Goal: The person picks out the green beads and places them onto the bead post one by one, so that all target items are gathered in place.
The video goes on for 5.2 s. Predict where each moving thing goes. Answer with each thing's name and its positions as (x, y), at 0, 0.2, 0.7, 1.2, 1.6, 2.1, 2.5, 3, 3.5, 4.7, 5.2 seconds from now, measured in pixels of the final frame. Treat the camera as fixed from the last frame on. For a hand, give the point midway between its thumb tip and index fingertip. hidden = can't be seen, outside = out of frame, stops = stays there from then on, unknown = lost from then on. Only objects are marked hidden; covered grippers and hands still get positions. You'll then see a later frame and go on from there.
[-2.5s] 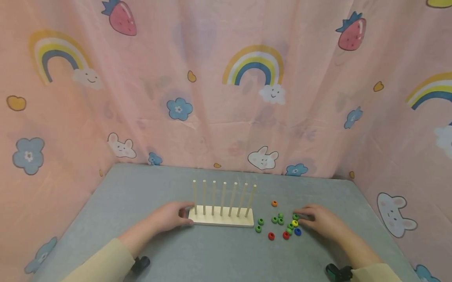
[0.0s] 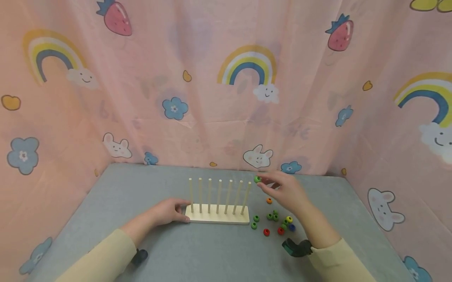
green bead: (257, 179) (256, 180) (251, 182) (248, 190) (245, 201) (242, 211) stops
right hand: (262, 181) (260, 180) (256, 183) (254, 192) (251, 204) (249, 213) (249, 212) (260, 206) (284, 209) (280, 212) (282, 214)

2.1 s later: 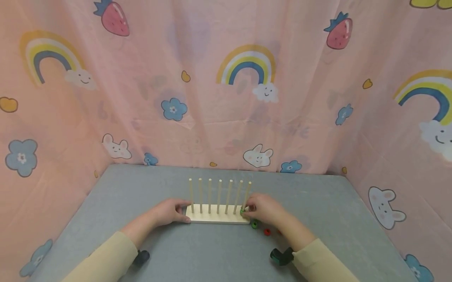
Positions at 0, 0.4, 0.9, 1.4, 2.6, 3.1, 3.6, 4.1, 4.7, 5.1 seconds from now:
green bead: (275, 212) (275, 212) (275, 212) (275, 212) (276, 211) (277, 211) (278, 206) (270, 199) (260, 182) (254, 179)
right hand: (249, 213) (250, 212) (261, 206) (285, 208) (280, 212) (283, 214) (283, 207) (276, 200) (265, 183) (260, 180)

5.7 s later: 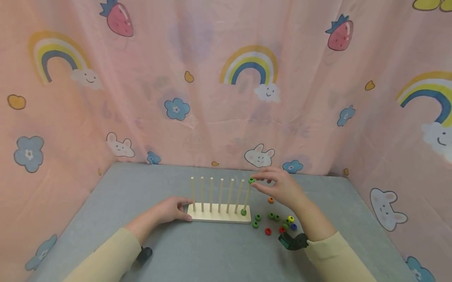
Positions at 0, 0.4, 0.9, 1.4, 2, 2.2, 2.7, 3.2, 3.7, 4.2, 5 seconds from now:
green bead: (251, 181) (249, 188) (246, 201) (244, 209) stops
green bead: (288, 222) (288, 222) (288, 222) (288, 222) (288, 222) (288, 222) (288, 222) (288, 222) (286, 221) (286, 220) (283, 206)
right hand: (257, 182) (256, 189) (253, 202) (251, 211) (253, 207) (259, 207) (280, 211) (291, 218) (291, 223) (291, 222) (287, 207)

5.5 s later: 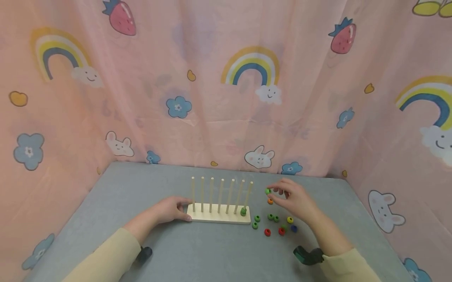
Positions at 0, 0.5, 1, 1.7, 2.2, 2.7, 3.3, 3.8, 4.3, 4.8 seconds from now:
green bead: (268, 191) (257, 182) (252, 181) (251, 184) (248, 195) (245, 207) stops
right hand: (273, 193) (263, 183) (258, 183) (255, 186) (254, 198) (251, 208) (256, 206) (278, 216) (291, 227) (290, 228)

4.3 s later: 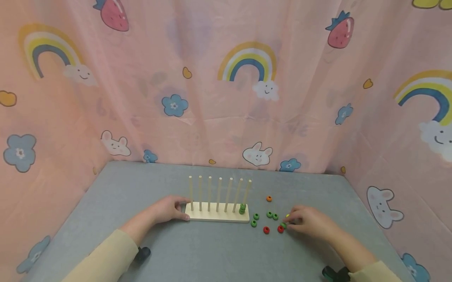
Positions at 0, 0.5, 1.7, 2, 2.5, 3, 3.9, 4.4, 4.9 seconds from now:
green bead: (284, 226) (283, 225) (280, 213) (272, 204) (262, 186) (254, 178) (248, 186) (245, 198) (244, 203)
right hand: (290, 225) (288, 226) (286, 213) (278, 205) (267, 187) (260, 179) (254, 187) (251, 200) (250, 206)

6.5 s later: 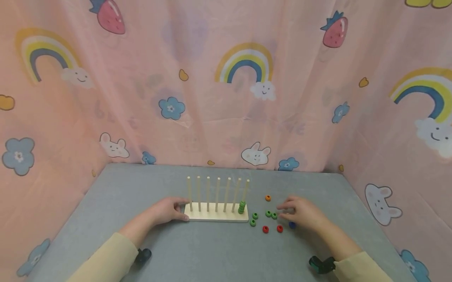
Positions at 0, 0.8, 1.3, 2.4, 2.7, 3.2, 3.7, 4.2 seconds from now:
green bead: (274, 215) (274, 214) (275, 211) (260, 189) (254, 181) (249, 179) (248, 180) (247, 182)
right hand: (283, 212) (279, 217) (279, 213) (265, 190) (259, 181) (256, 179) (252, 180) (251, 183)

